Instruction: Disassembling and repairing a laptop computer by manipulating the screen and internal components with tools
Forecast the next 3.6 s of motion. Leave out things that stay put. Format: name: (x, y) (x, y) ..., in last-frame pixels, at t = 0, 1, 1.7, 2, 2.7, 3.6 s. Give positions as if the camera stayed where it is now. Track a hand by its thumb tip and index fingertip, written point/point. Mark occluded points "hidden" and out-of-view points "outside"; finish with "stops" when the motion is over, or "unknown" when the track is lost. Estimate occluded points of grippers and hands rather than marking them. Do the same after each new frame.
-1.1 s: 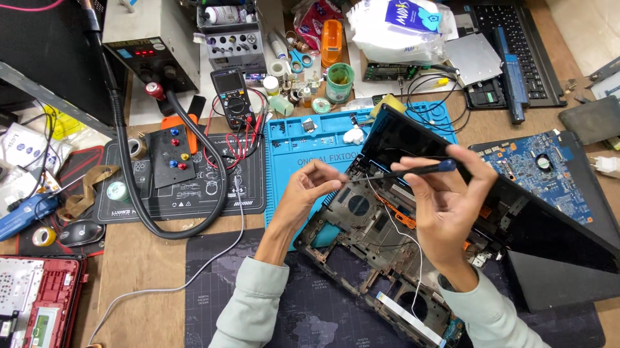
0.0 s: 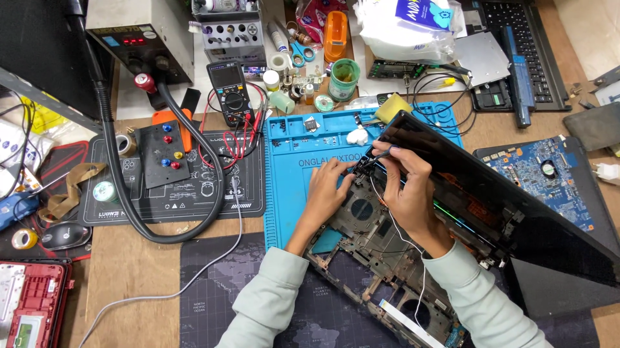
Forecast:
blue-handled screwdriver: (376, 158) (364, 161) (385, 177) (379, 179) (381, 176) (384, 176)
right hand: (382, 156)/(394, 148) (368, 160)/(376, 153) (367, 171)/(384, 166) (360, 174)/(376, 167) (368, 168)/(377, 164) (367, 168)/(380, 164)

